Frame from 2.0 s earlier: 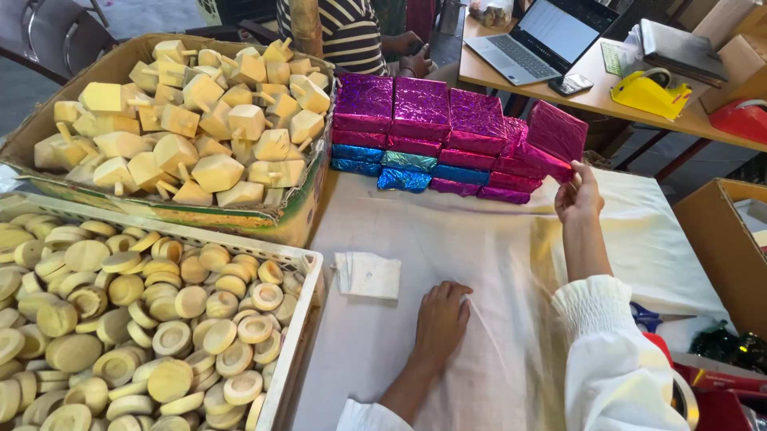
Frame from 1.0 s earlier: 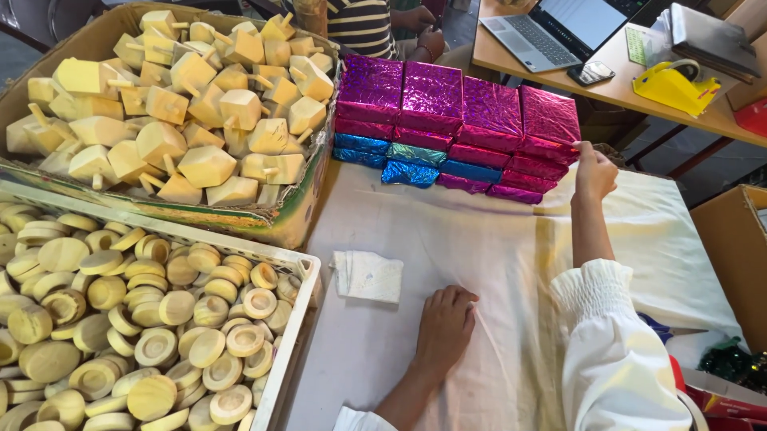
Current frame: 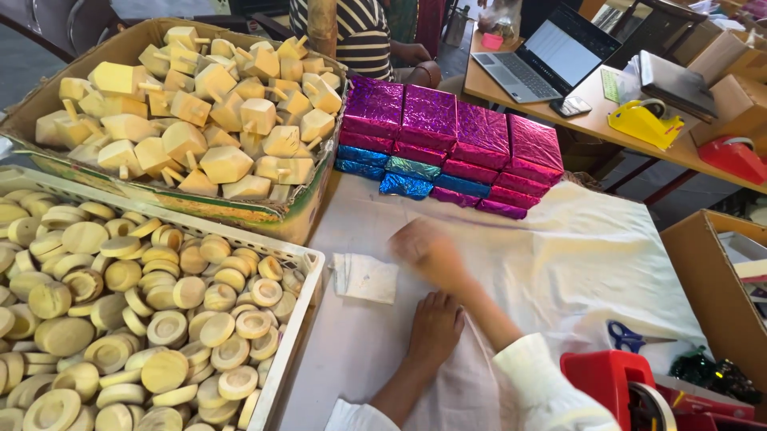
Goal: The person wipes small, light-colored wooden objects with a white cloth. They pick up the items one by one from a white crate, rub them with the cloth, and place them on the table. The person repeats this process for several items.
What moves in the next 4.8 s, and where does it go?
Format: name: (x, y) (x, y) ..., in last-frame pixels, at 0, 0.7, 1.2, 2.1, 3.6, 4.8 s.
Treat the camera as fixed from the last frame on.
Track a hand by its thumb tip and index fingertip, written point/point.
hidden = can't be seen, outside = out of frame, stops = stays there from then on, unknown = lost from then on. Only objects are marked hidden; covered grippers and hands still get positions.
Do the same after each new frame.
small white wiping cloth: (366, 278) (467, 278) (474, 309) (491, 308) (494, 321) (487, 319)
left hand: (462, 313)/(457, 307) (450, 299)/(448, 284) (466, 298)/(457, 273) outside (201, 322)/(178, 273) (294, 156)/(288, 122)
right hand: (399, 250)/(398, 242) (477, 292)/(478, 270) (488, 309)/(488, 292) (486, 311)/(486, 298) (485, 315)/(485, 303) (480, 315)/(479, 298)

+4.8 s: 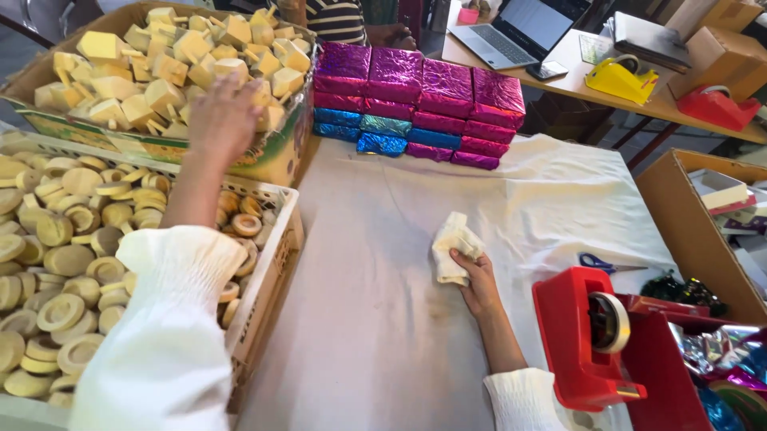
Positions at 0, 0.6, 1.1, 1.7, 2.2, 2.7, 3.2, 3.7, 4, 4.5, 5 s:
small white wiping cloth: (455, 249) (451, 252) (452, 247) (455, 251) (452, 250) (454, 249) (478, 241) (478, 245) (476, 249) (447, 272) (425, 285)
wooden spinning top: (271, 116) (271, 116) (271, 116) (271, 116) (263, 121) (254, 94) (457, 191) (397, 261) (398, 262) (426, 276) (419, 283)
wooden spinning top: (223, 136) (223, 136) (223, 136) hidden hidden hidden (446, 161) (388, 242) stops
left hand: (270, 112)/(263, 82) (250, 91)/(225, 84) (434, 112)/(426, 92) (281, 123)/(234, 92) (273, 122)/(235, 86) (274, 102)/(220, 72) (461, 208)/(452, 163) (406, 257)/(387, 237) (400, 278)/(385, 283) (420, 288)/(410, 295) (412, 293)/(408, 294)
right hand: (453, 252)/(453, 239) (451, 254)/(450, 242) (450, 253)/(449, 242) (454, 254)/(453, 242) (450, 255)/(449, 241) (453, 252)/(451, 238) (475, 246)/(472, 238) (479, 249)/(474, 242) (480, 251)/(476, 242) (455, 273)/(458, 251) (435, 297)/(416, 281)

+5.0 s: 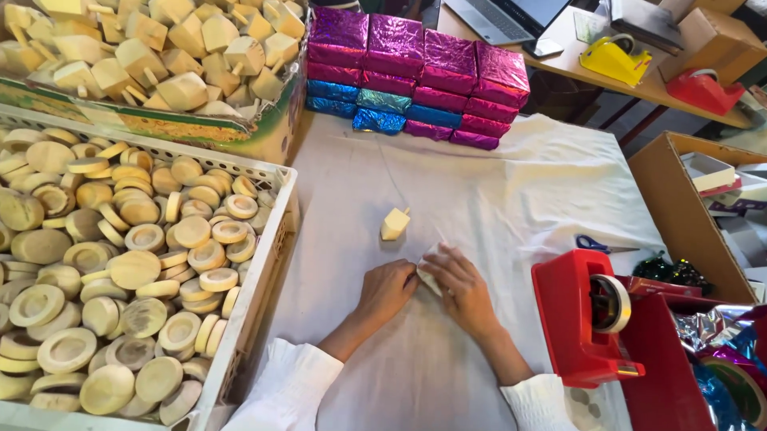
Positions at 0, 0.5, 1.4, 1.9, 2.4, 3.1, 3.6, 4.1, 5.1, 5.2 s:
small white wiping cloth: (434, 268) (441, 265) (441, 264) (444, 270) (439, 267) (453, 262) (455, 263) (454, 264) (440, 271) (442, 269)
wooden spinning top: (427, 266) (431, 267) (432, 266) (436, 273) (433, 270) (440, 270) (440, 269) (440, 274) (432, 276) (432, 274)
right hand: (444, 280)/(424, 264) (448, 273)/(436, 264) (450, 278)/(438, 270) (473, 273)/(460, 257) (448, 279)/(435, 270) (463, 273)/(448, 261) (465, 272)/(451, 261) (463, 273)/(450, 256) (451, 280)/(439, 269) (453, 279)/(440, 269)

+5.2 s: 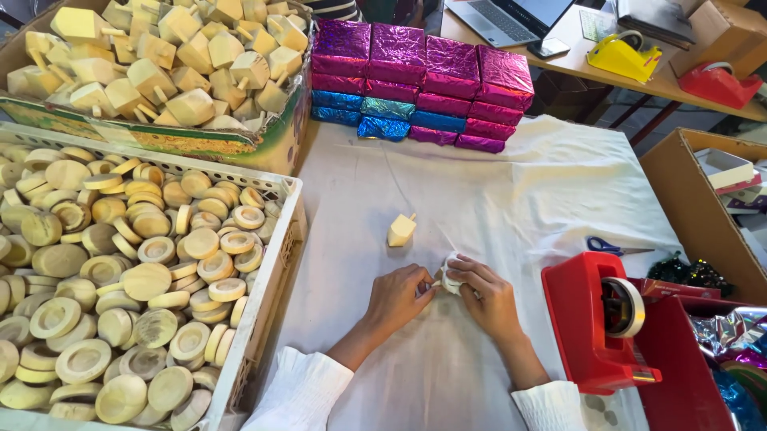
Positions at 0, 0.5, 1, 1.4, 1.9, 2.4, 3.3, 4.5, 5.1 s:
right hand: (464, 283)/(451, 273) (460, 286)/(448, 277) (474, 278)/(461, 265) (463, 285)/(451, 275) (472, 280)/(457, 265) (464, 283)/(451, 269) (476, 277)/(460, 260) (463, 282)/(448, 273) (474, 279)/(458, 267)

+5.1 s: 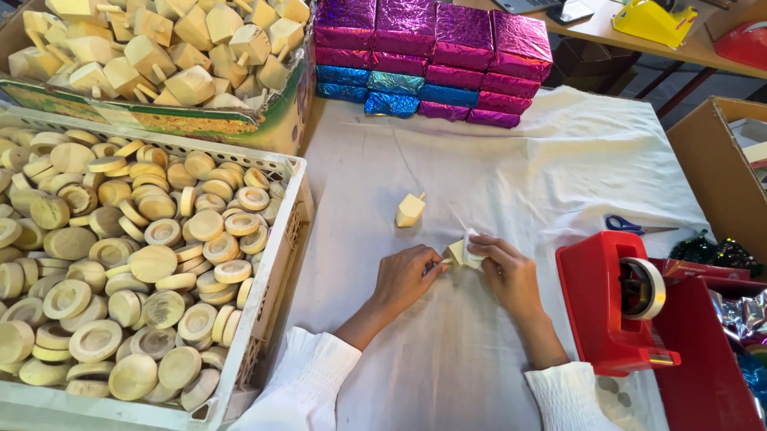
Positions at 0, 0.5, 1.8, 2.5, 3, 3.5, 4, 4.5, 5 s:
right hand: (487, 260)/(470, 248) (486, 258)/(469, 246) (492, 256)/(478, 242) (472, 261)/(457, 252) (478, 257)/(460, 245) (490, 257)/(477, 240) (500, 253)/(487, 234) (480, 259)/(464, 245) (497, 258)/(484, 241)

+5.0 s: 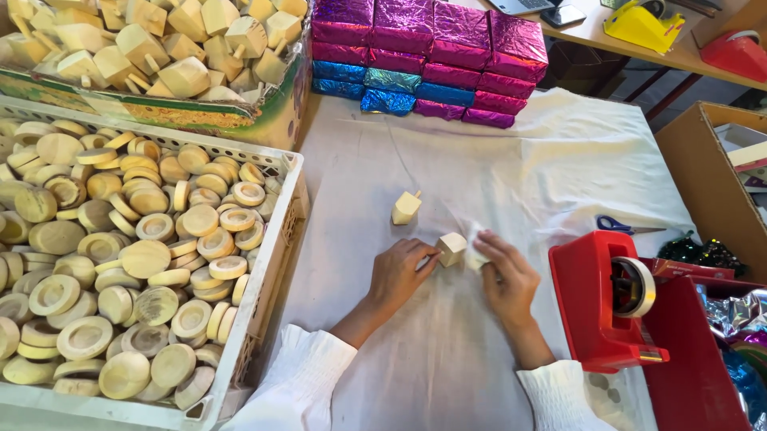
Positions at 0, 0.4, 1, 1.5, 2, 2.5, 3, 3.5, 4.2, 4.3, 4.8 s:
small white wiping cloth: (476, 247) (473, 252) (484, 241) (477, 245) (456, 248) (449, 255) (446, 258) (484, 243) (511, 240) (509, 238) (502, 244)
wooden spinning top: (451, 249) (452, 249) (456, 253) (454, 253) (447, 257) (443, 256) (442, 263) (450, 266) (461, 203) stops
wooden spinning top: (405, 207) (405, 207) (405, 207) (405, 207) (405, 207) (405, 207) (405, 207) (405, 207) (405, 207) (405, 207) (437, 229)
left hand: (436, 256)/(431, 255) (436, 264)/(432, 259) (438, 256)/(432, 255) (439, 254)/(433, 256) (436, 251)/(423, 263) (432, 255)/(421, 262) (431, 252)/(421, 269) (431, 252)/(419, 269) (452, 211)/(442, 214) (455, 209)/(444, 197) (444, 237)/(437, 219)
right hand: (494, 256)/(482, 238) (482, 254)/(472, 237) (498, 252)/(487, 233) (489, 254)/(477, 237) (473, 257)/(458, 240) (466, 267)/(449, 255) (460, 267)/(445, 259) (495, 253)/(482, 240) (525, 247)/(519, 228) (522, 246)/(516, 228) (515, 251)/(507, 232)

